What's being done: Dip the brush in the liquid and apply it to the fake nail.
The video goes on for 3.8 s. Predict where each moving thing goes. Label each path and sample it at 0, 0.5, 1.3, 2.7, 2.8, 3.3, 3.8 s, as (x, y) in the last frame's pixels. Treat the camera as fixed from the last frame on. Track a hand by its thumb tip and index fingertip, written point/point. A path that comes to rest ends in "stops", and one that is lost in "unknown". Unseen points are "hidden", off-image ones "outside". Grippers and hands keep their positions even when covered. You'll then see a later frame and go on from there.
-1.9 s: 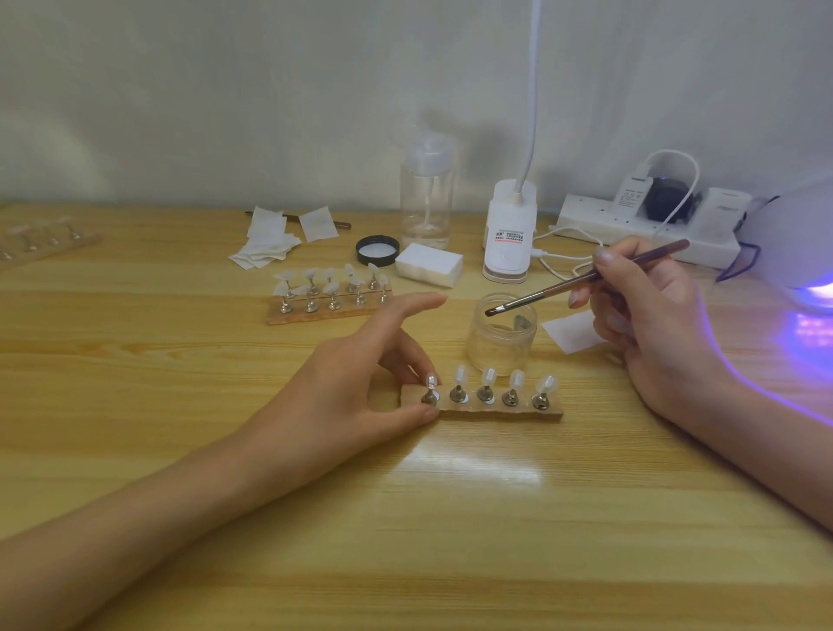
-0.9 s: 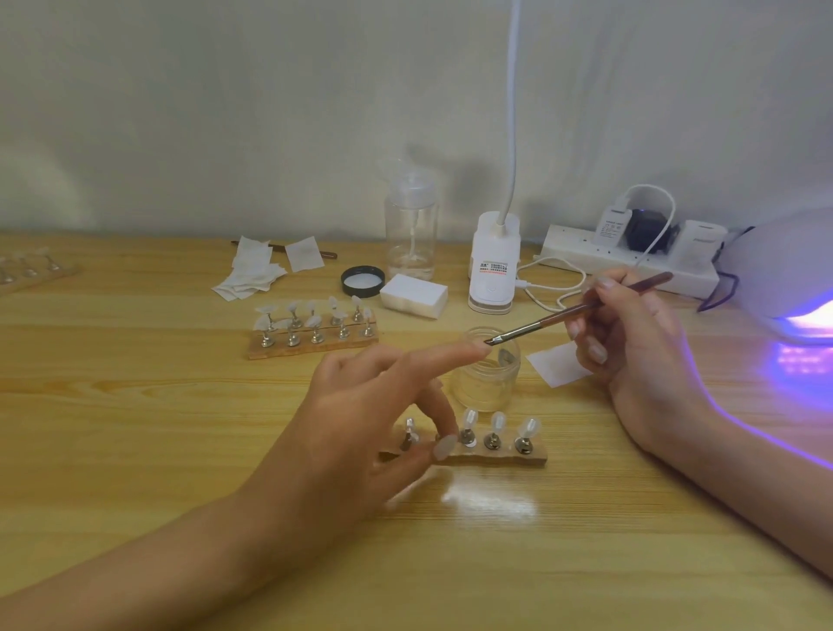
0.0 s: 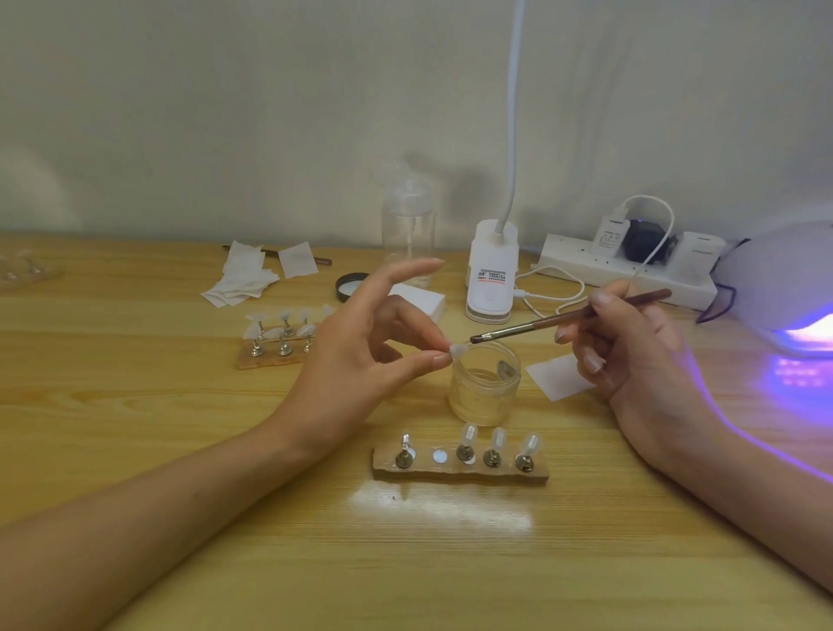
left hand: (453, 352)/(440, 258) (454, 356)/(442, 277) (454, 354)/(442, 284) stops

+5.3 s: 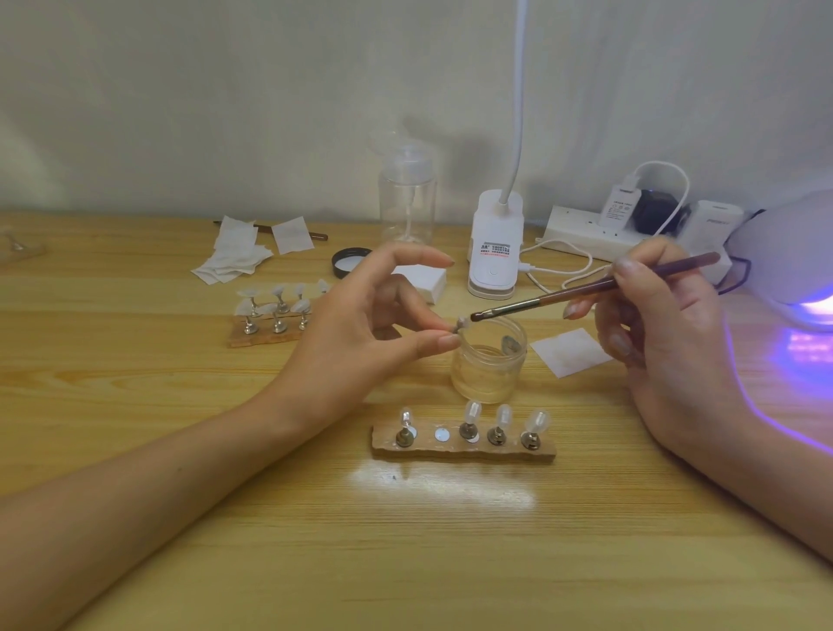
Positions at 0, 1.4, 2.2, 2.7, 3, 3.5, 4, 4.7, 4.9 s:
left hand: (465, 335)/(453, 260) (457, 325)/(458, 262) (460, 324)/(465, 263) (459, 325)/(466, 269) (458, 326)/(466, 270) (458, 326)/(468, 271) (457, 325)/(465, 268) (456, 328)/(460, 270) (456, 328)/(458, 264)
right hand: (624, 252)/(633, 280) (609, 255)/(623, 283) (607, 255)/(618, 284) (606, 250)/(620, 283) (616, 252)/(627, 282) (613, 253)/(621, 284) (605, 254)/(621, 287) (609, 258)/(621, 284) (626, 251)/(636, 278)

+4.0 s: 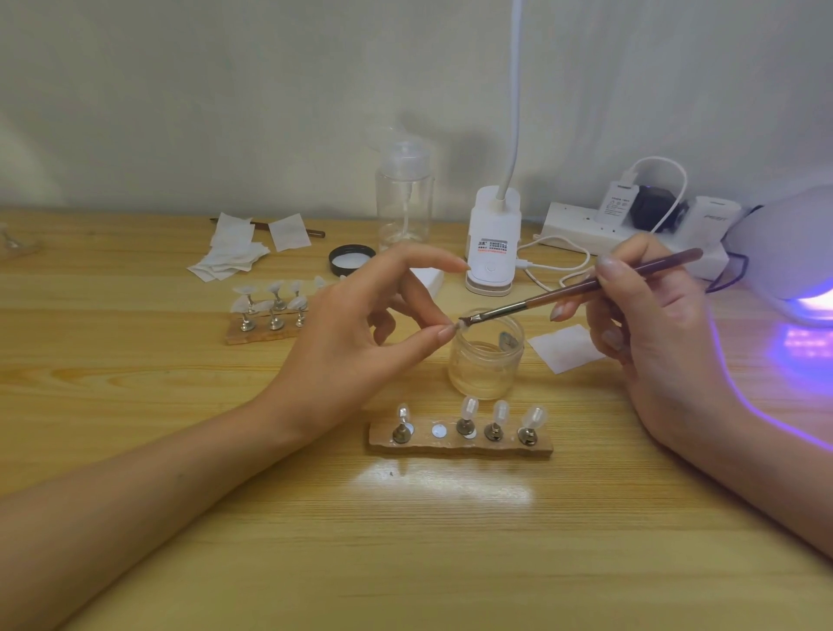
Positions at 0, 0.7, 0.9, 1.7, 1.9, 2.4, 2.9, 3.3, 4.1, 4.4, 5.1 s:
nail brush with brown handle: (582, 288) (588, 289) (599, 282) (591, 289) (593, 287) (584, 290) stops
right hand: (602, 249)/(618, 282) (606, 252)/(618, 279) (623, 246)/(633, 273) (608, 252)/(621, 280) (611, 252)/(628, 279) (599, 255)/(614, 281) (606, 255)/(622, 282) (607, 249)/(619, 280) (610, 245)/(624, 278) (607, 248)/(622, 278) (601, 252)/(617, 281)

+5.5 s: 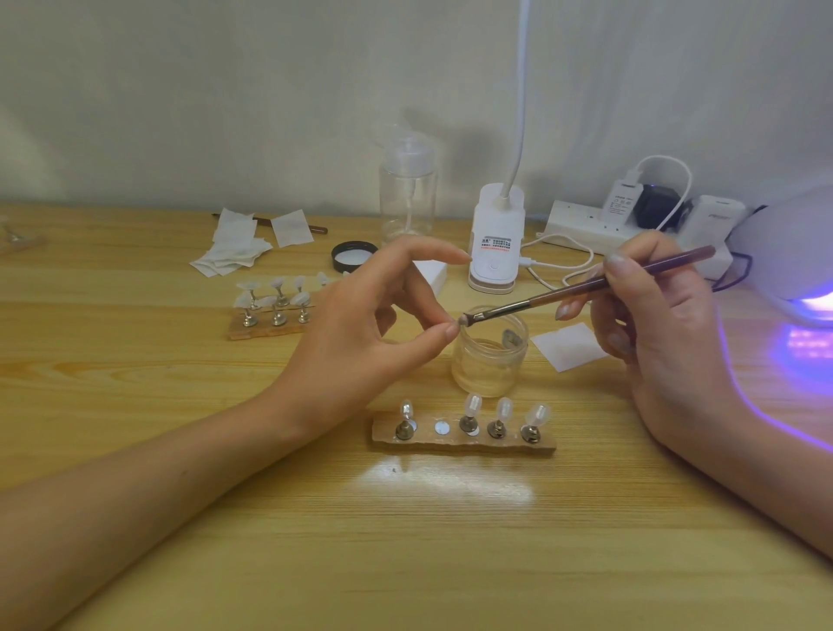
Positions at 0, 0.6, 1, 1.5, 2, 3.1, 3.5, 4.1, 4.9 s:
nail brush with brown handle: (590, 285) (591, 285) (591, 287) (596, 285) (599, 284) (600, 281) (601, 283) (600, 271) (588, 282)
fake nail on small metal stand: (462, 321) (462, 321) (461, 321) (442, 197) (447, 418) (439, 419) stops
fake nail on small metal stand: (470, 418) (470, 418) (470, 418) (470, 418) (470, 418) (473, 433) (461, 335) (440, 301) (461, 324)
left hand: (458, 318)/(463, 256) (457, 318)/(462, 261) (456, 317)/(457, 255) (460, 217)/(415, 45) (457, 412)/(467, 289) (476, 427)/(530, 312) (482, 328)/(470, 167) (447, 302)/(428, 220) (455, 321)/(446, 235)
right hand: (613, 247)/(624, 279) (613, 248)/(627, 277) (608, 252)/(622, 281) (620, 251)/(630, 276) (624, 248)/(633, 278) (624, 249)/(632, 275) (628, 247)/(631, 273) (622, 249)/(622, 262) (615, 246)/(613, 271)

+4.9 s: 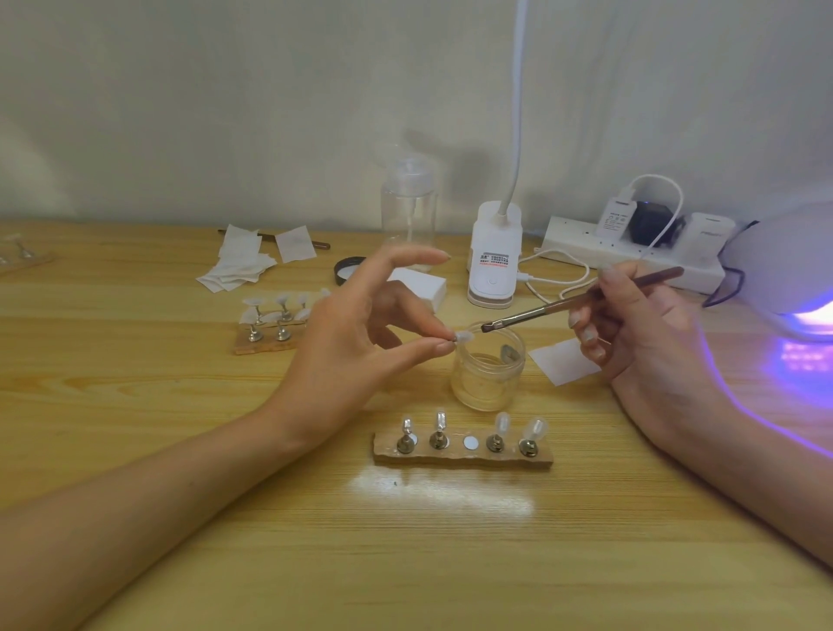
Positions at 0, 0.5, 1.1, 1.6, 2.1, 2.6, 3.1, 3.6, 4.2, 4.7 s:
nail brush with brown handle: (582, 299) (561, 304) (556, 307) (570, 306) (571, 299) (558, 303) (570, 306) (572, 306) (567, 298) (580, 297)
left hand: (453, 337)/(445, 254) (455, 341)/(437, 242) (456, 342)/(440, 248) (457, 342)/(444, 253) (459, 351)/(450, 264) (458, 352)/(449, 264) (460, 356)/(450, 267) (461, 355)/(451, 268) stops
right hand: (607, 265)/(606, 289) (575, 268)/(585, 297) (579, 269)/(580, 298) (589, 270)/(592, 295) (593, 262)/(599, 292) (583, 265)/(588, 294) (585, 267)/(593, 295) (590, 268)/(597, 294) (591, 261)/(599, 293) (601, 265)/(594, 275)

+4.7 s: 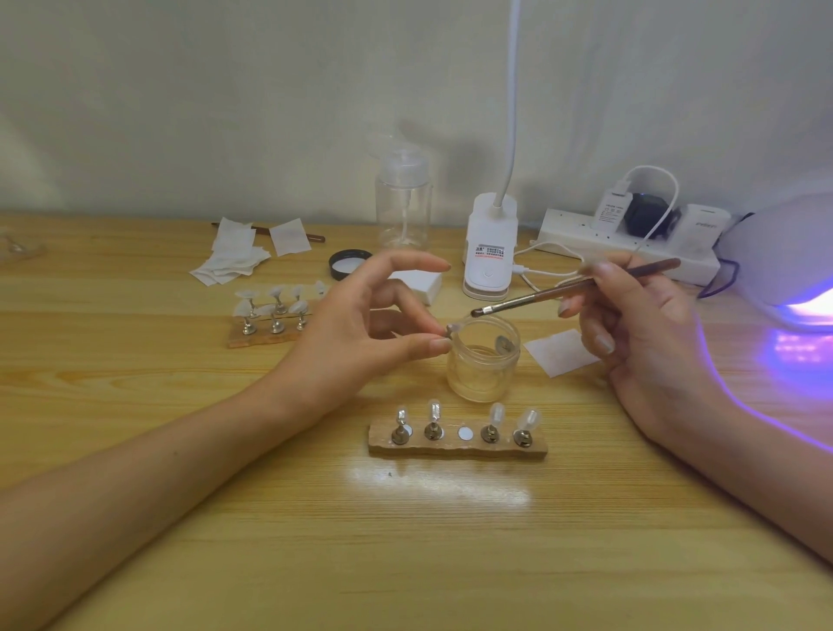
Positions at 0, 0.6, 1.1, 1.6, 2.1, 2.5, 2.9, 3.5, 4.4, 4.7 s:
nail brush with brown handle: (575, 288) (569, 289) (548, 295) (544, 296) (555, 298) stops
left hand: (454, 344)/(450, 264) (451, 327)/(447, 259) (449, 326)/(448, 260) (449, 326)/(452, 261) (449, 325)/(451, 263) (449, 325)/(451, 264) (451, 325)/(453, 263) (450, 328)/(447, 244) (450, 325)/(450, 252) (451, 323)/(450, 252)
right hand: (596, 256)/(589, 266) (584, 258)/(601, 280) (573, 257)/(565, 284) (572, 259)/(578, 286) (577, 258)/(589, 287) (582, 255)/(595, 286) (585, 255)/(598, 284) (586, 254)/(594, 284) (584, 257)/(596, 283) (587, 255)/(602, 282)

